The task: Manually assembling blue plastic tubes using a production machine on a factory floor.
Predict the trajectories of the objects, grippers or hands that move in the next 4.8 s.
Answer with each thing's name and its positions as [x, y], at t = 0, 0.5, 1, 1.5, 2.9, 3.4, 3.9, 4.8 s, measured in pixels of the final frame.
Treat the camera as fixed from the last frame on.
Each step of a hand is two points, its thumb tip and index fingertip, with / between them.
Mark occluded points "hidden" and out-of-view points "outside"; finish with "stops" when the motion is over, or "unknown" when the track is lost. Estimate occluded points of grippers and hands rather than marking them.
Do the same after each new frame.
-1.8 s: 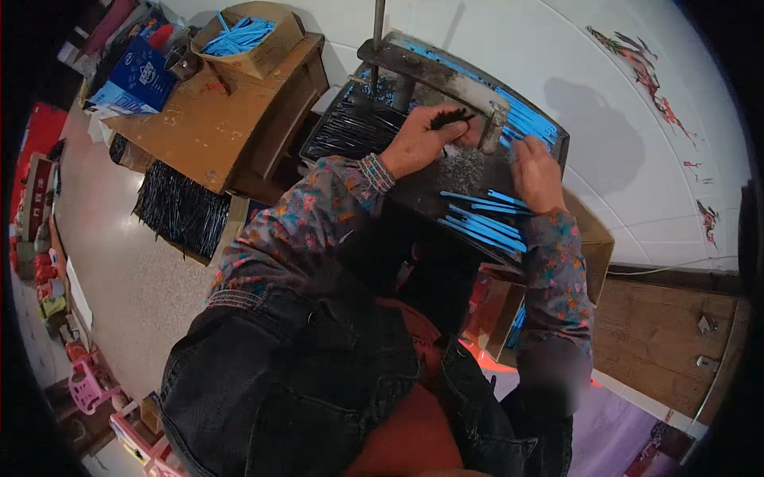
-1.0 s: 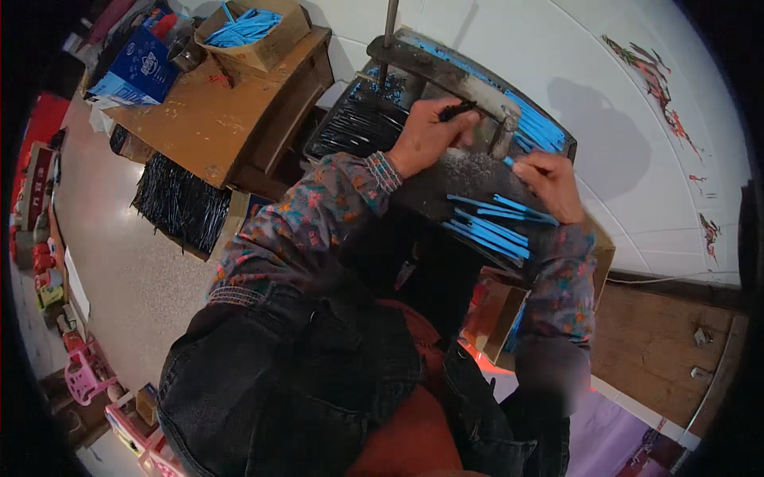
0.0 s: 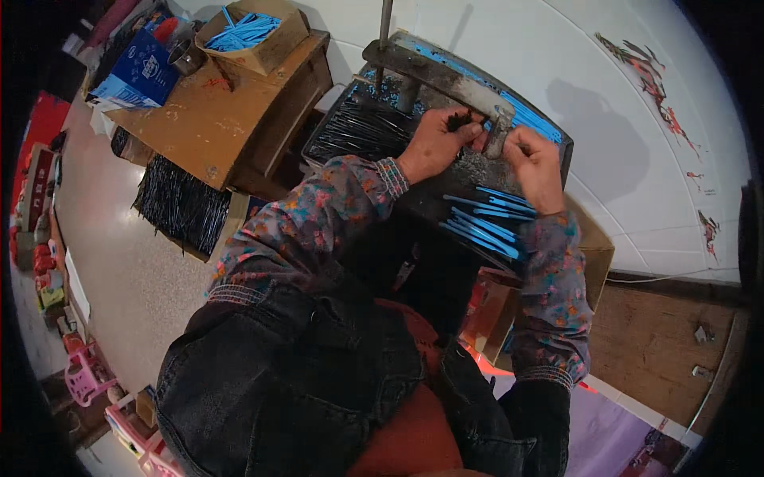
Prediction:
blue plastic tube: [489, 126] [498, 191] [498, 191] hidden hidden hidden hidden hidden
blue plastic tube: hidden hidden [490, 125] [510, 185] [499, 194] hidden hidden hidden
blue plastic tube: hidden hidden hidden hidden [494, 129] [512, 182] [499, 215] hidden
blue plastic tube: hidden hidden hidden hidden hidden hidden [518, 122] [505, 189]
right hand: [500, 148]/[496, 150] [503, 154]/[505, 148] [505, 154]/[504, 152] [510, 171]/[510, 168] [500, 148]/[496, 148] [518, 168]/[520, 164] [511, 134]/[513, 129] [513, 171]/[511, 169]

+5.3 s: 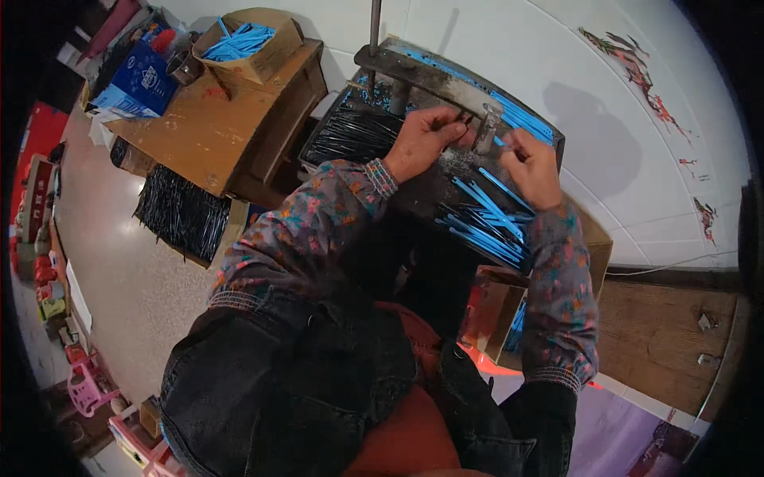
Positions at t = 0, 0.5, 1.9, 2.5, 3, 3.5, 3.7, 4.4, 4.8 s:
blue plastic tube: [501, 143] [480, 127] [501, 183] hidden hidden hidden hidden hidden hidden
blue plastic tube: hidden hidden [503, 146] [504, 156] [503, 154] [485, 126] [499, 141] [518, 173] [497, 211]
right hand: [504, 149]/[503, 147] [500, 150]/[499, 150] [512, 158]/[516, 150] [498, 188]/[498, 184] [501, 188]/[499, 182] [498, 146]/[495, 147] [507, 147]/[504, 149] [516, 164]/[515, 165] [509, 174]/[512, 171]

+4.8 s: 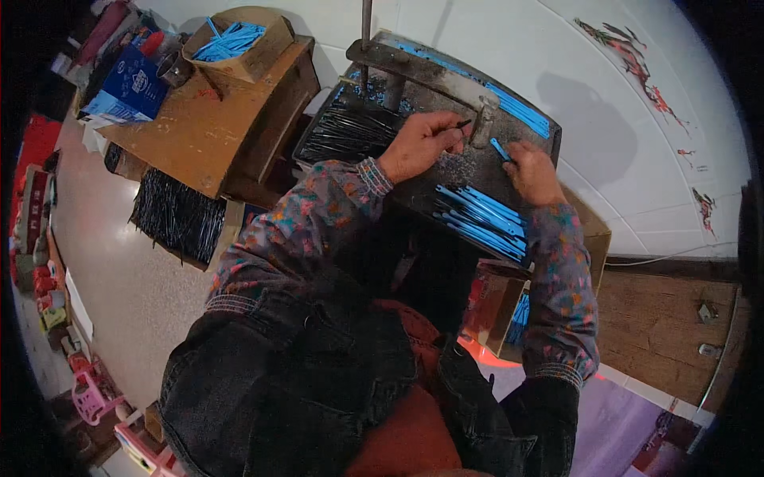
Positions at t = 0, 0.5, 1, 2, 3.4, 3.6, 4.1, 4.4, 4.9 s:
bundle of thin black sticks: [351, 134] [351, 134] [351, 134] [351, 134] [351, 134] [351, 134] [351, 134] [363, 143] [370, 132]
bunch of assembled blue and black sticks: [482, 221] [482, 221] [482, 221] [488, 216] [579, 230] [536, 230] [543, 235] stops
blue plastic tube: [501, 151] [489, 135] [497, 157] hidden hidden hidden hidden hidden hidden
left hand: [460, 137]/[464, 138] [464, 126]/[466, 130] [463, 129]/[465, 133] [439, 203]/[460, 159] [451, 231]/[465, 205] [459, 246]/[464, 218] [465, 232]/[469, 213] [361, 165]/[370, 133] [349, 145]/[359, 124]
right hand: [503, 165]/[506, 162] [495, 146]/[492, 147] [491, 141]/[490, 143] [480, 226]/[482, 179] [570, 233]/[572, 230] [549, 247]/[547, 245] [557, 247]/[554, 242] [567, 219]/[564, 216] [569, 210]/[568, 205]

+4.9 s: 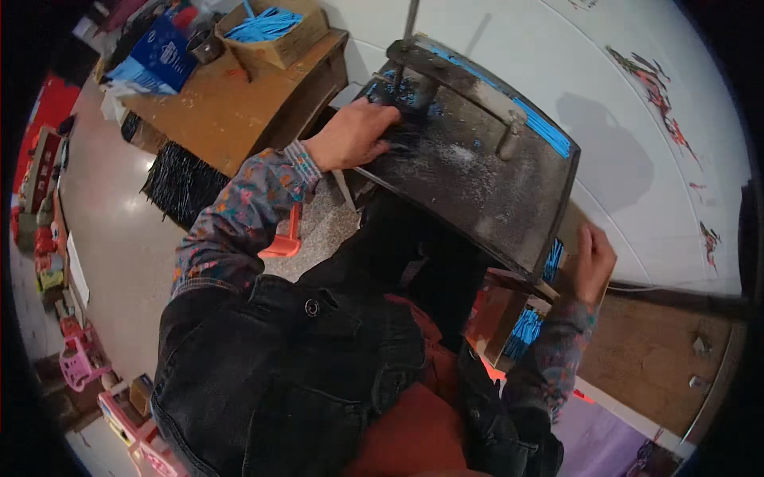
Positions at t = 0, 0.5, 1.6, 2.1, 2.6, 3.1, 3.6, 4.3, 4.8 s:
bundle of thin black sticks: [401, 131] [449, 96] [477, 120] [474, 121] [478, 125] [474, 121] [472, 121] [383, 135] [236, 19]
bunch of blue plastic tubes: [543, 128] [539, 130] [537, 150] [530, 157] [522, 164] [530, 156] stops
blue plastic tube: hidden hidden hidden hidden hidden [517, 162] [510, 168] [451, 169] outside
left hand: [379, 141]/[393, 121] [469, 114]/[475, 111] [495, 136]/[496, 138] [491, 134]/[494, 131] [491, 140]/[495, 135] [490, 135]/[496, 129] [491, 135]/[495, 131] [402, 135]/[412, 135] [216, 1]/outside
right hand: [583, 232]/[582, 228] [536, 137]/[541, 124] [516, 153]/[513, 154] [520, 153]/[519, 161] [524, 156]/[525, 157] [518, 157]/[517, 159] [518, 179]/[519, 175] [484, 194]/[480, 183] [509, 205]/[507, 200]

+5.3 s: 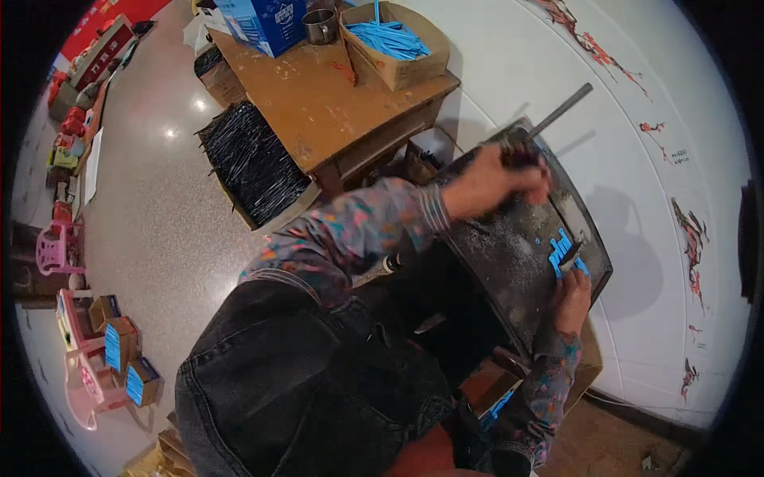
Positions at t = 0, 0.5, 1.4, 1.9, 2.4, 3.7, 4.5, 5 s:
bundle of thin black sticks: [518, 157] [543, 217] [543, 222] [546, 218] [546, 224] [540, 220] [519, 276] [535, 228]
blue plastic tube: hidden [569, 272] [554, 297] [554, 297] [554, 297] [554, 297] [546, 296] [520, 330]
blue plastic tube: hidden hidden hidden [559, 269] [550, 292] [542, 287] [549, 290] [530, 323]
left hand: [539, 174]/[539, 172] [551, 234]/[557, 234] [550, 239]/[559, 239] [554, 237]/[559, 237] [553, 241]/[558, 239] [552, 238]/[560, 238] [508, 267]/[522, 274] [539, 247]/[547, 246]
right hand: [560, 284]/[564, 274] [567, 270]/[570, 257] [557, 276]/[559, 273] [567, 264]/[568, 263] [570, 279]/[569, 279] [558, 266]/[564, 255] [547, 303]/[556, 288] [543, 306]/[547, 297]

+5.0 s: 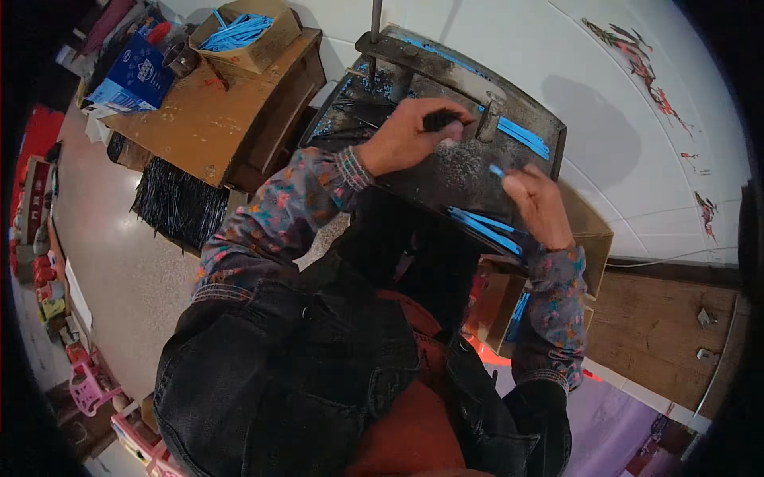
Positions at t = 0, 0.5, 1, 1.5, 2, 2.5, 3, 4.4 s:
bundle of thin black sticks: [442, 119] [449, 103] [450, 103] [448, 108] [456, 110] [451, 109] [449, 107] [445, 105]
blue plastic tube: [499, 173] [482, 111] [487, 183] [499, 205] stops
blue plastic tube: hidden hidden hidden [508, 134] [484, 119] [489, 115] [498, 176] [498, 176]
blue plastic tube: hidden hidden hidden hidden hidden hidden [507, 134] [507, 195]
left hand: [456, 136]/[466, 130] [469, 116]/[474, 118] [469, 119]/[472, 120] [468, 118]/[473, 120] [472, 122]/[474, 121] [469, 117]/[472, 116] [474, 119]/[478, 116] [462, 118]/[467, 116]
right hand: [500, 195]/[501, 184] [500, 134]/[495, 133] [501, 184]/[504, 180] [510, 144]/[511, 142] [499, 136]/[496, 138] [504, 145]/[505, 148] [512, 139]/[511, 136] [508, 144]/[509, 142]

